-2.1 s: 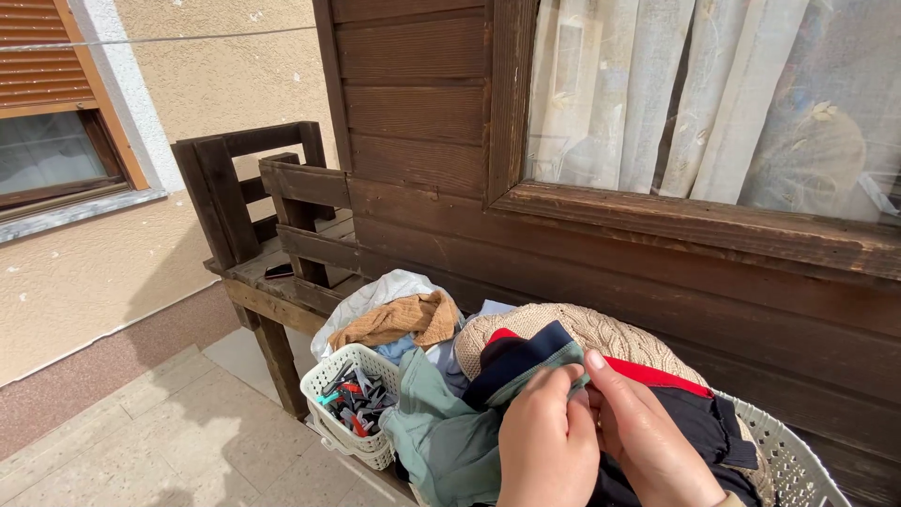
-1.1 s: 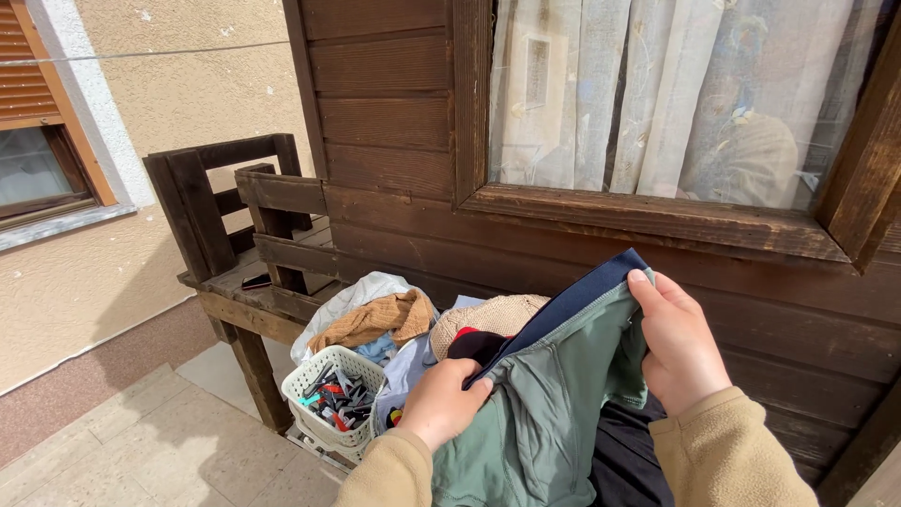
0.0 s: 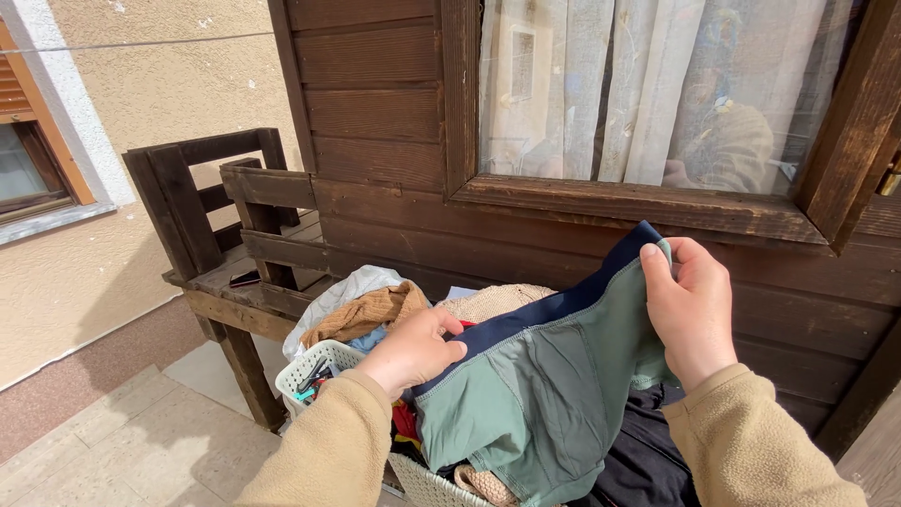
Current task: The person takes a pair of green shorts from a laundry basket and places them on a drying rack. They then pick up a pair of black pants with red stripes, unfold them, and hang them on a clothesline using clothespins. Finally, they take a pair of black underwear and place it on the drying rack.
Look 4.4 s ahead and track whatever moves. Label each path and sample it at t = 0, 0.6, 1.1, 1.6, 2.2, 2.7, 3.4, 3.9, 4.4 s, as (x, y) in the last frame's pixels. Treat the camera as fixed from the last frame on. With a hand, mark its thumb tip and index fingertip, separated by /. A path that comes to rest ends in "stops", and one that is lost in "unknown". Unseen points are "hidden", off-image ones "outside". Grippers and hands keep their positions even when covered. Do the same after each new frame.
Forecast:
green boxer shorts with navy waistband: (542, 387) (510, 391) (503, 379) (435, 434) outside outside hidden hidden hidden
left hand: (461, 347)/(463, 336) (493, 328)/(497, 365) (468, 307)/(465, 304) (411, 406)/(413, 410) outside unknown
right hand: (649, 248)/(644, 265) (455, 450)/(442, 435) (588, 366)/(564, 395) (518, 341)/(473, 378) (258, 465)/outside outside outside unknown

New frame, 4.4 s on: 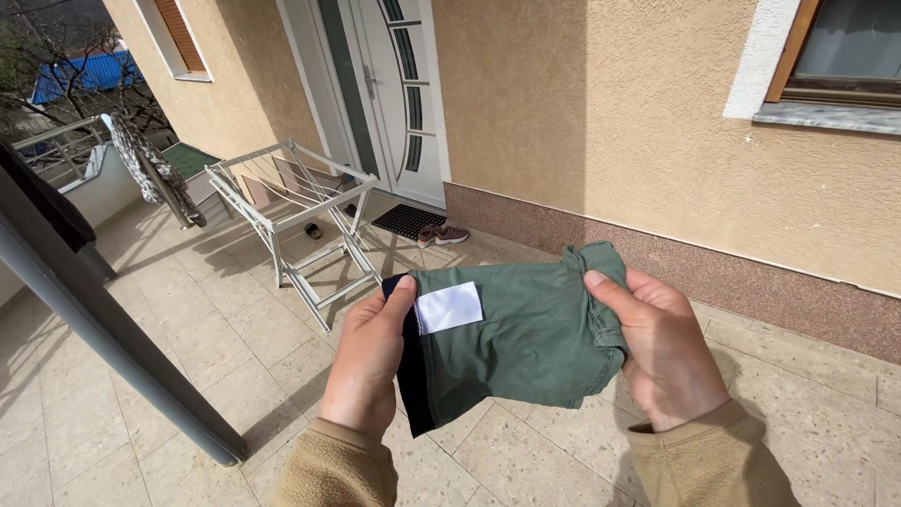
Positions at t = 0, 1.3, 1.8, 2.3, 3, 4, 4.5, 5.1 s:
green boxer shorts with navy waistband: (507, 338) (480, 160) (471, 127) (468, 124) (422, 105) (399, 92) (362, 97) (349, 120)
left hand: (410, 280)/(435, 291) (431, 124)/(439, 133) (430, 106)/(440, 110) (432, 108)/(438, 113) (395, 100)/(389, 116) (375, 89)/(372, 92) (346, 91)/(346, 93) (335, 124)/(333, 126)
right hand: (590, 280)/(577, 263) (515, 123)/(511, 121) (495, 99)/(491, 100) (488, 96)/(484, 99) (436, 79)/(429, 80) (403, 74)/(395, 73) (359, 85)/(353, 85) (327, 116)/(324, 121)

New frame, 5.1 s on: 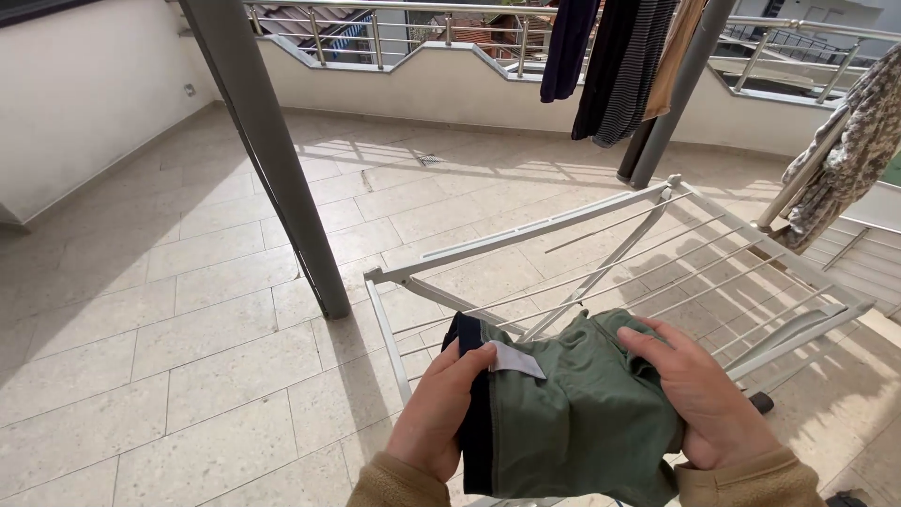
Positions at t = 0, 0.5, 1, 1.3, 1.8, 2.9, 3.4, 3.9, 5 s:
green boxer shorts with navy waistband: (566, 411) (558, 453) (545, 504) (535, 498) (531, 501) (521, 506) (515, 498) hidden hidden
left hand: (493, 344)/(505, 344) (501, 448)/(490, 415) outside outside outside outside/(463, 494) outside/(406, 497) outside outside
right hand: (621, 329)/(613, 321) (585, 386)/(572, 365) (584, 469)/(578, 470) (583, 455)/(579, 454) (583, 456)/(583, 461) (544, 498)/(523, 472) (551, 431)/(538, 426) (389, 405)/(370, 414) outside

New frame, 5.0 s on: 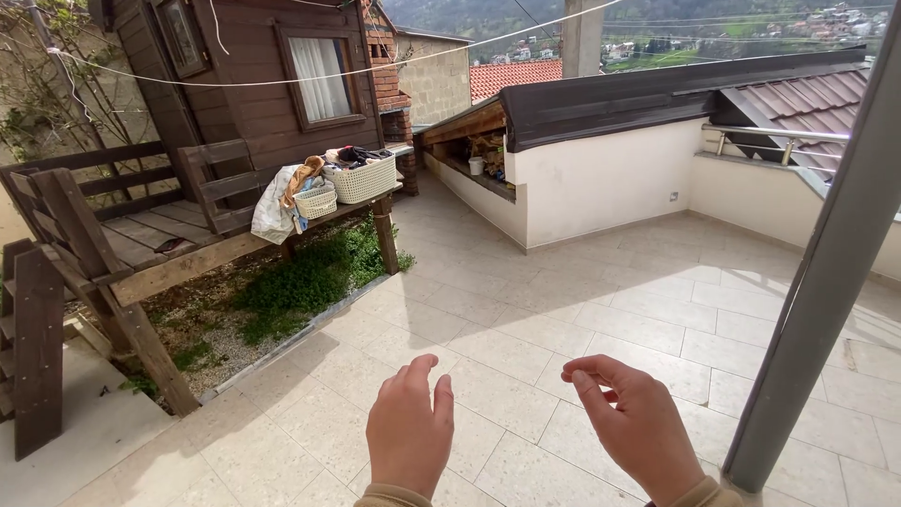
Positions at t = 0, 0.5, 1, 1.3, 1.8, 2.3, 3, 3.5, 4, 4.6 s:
left hand: (444, 379)/(435, 363) (419, 317)/(412, 311) (482, 230)/(478, 229) (488, 216)/(487, 216) (487, 174)/(487, 175) (506, 177)/(504, 178) (509, 156)/(507, 156) (482, 131)/(481, 132) (461, 138)/(459, 138) (437, 135)/(434, 135)
right hand: (578, 374)/(562, 378) (523, 292)/(513, 299) (551, 213)/(545, 218) (548, 205)/(543, 210) (535, 165)/(533, 169) (550, 165)/(547, 169) (543, 140)/(539, 145) (514, 122)/(510, 126) (487, 127)/(484, 131) (454, 119)/(451, 122)

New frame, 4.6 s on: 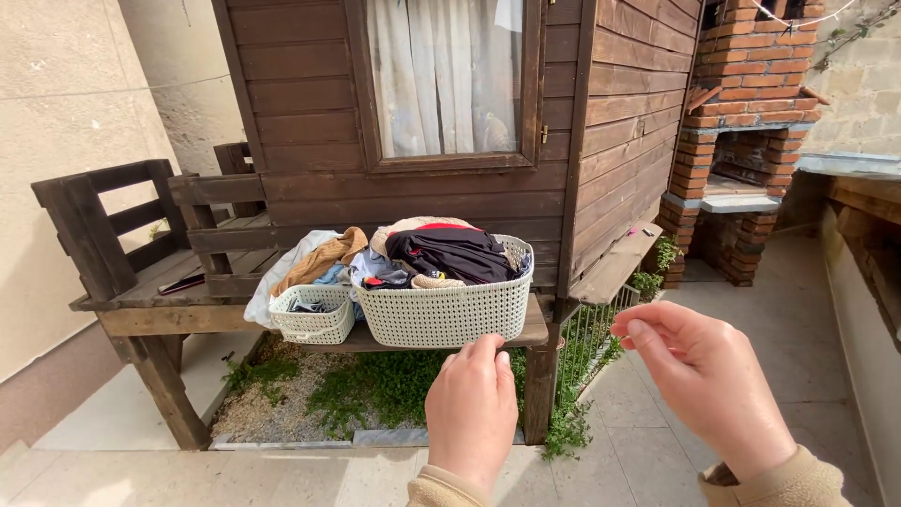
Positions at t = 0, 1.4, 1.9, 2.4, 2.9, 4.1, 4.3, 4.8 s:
black pants with red stripes: (450, 255) (450, 255) (450, 255) (457, 274) (453, 281) (468, 253) (466, 259) (458, 241)
left hand: (501, 357)/(503, 346) (429, 238)/(425, 240) (432, 250)/(426, 254) (442, 252)/(439, 257) (422, 255)/(417, 259) (423, 201)/(421, 192) (413, 189)/(410, 170) (380, 188)/(373, 165)
right hand: (635, 328)/(614, 334) (513, 195)/(504, 200) (490, 225)/(483, 228) (484, 255)/(474, 246) (480, 255)/(478, 252) (476, 257)/(474, 254) (483, 297)/(484, 279) (485, 233)/(483, 233)

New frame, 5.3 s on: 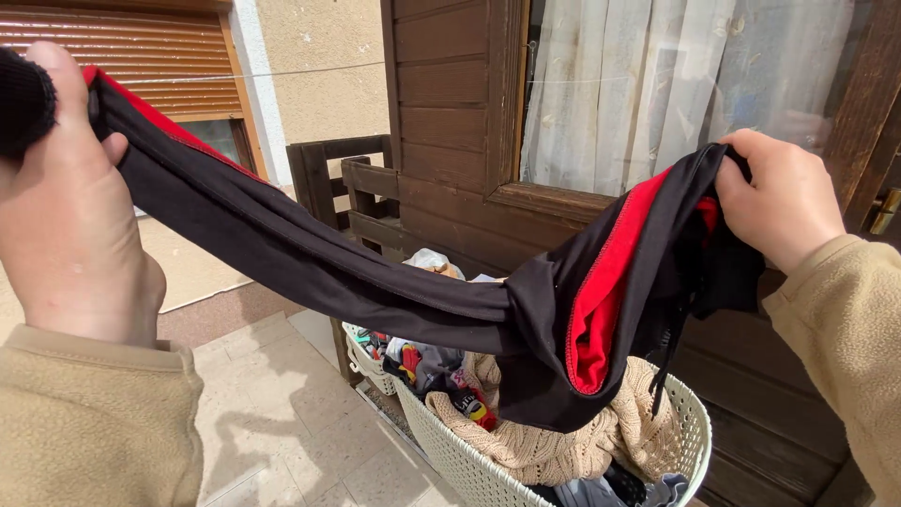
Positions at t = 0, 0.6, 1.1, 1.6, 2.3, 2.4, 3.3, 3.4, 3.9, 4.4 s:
black pants with red stripes: (542, 331) (403, 361) outside outside (367, 482) (369, 484) (411, 455) (408, 458) (367, 482) outside
left hand: (38, 43)/(57, 52) outside outside outside (322, 333)/(308, 326) (356, 329)/(325, 305) (376, 370)/(397, 390) (362, 364)/(351, 424) (304, 386)/(314, 336) (291, 487)/(340, 412)
right hand: (728, 162)/(708, 155) (562, 98)/(548, 114) (431, 116)/(440, 140) (364, 266)/(328, 230) (364, 363)/(352, 363) (361, 394)/(347, 343) (388, 353)/(363, 389) (395, 350)/(371, 394) (376, 386)/(366, 394) (311, 485)/(361, 482)

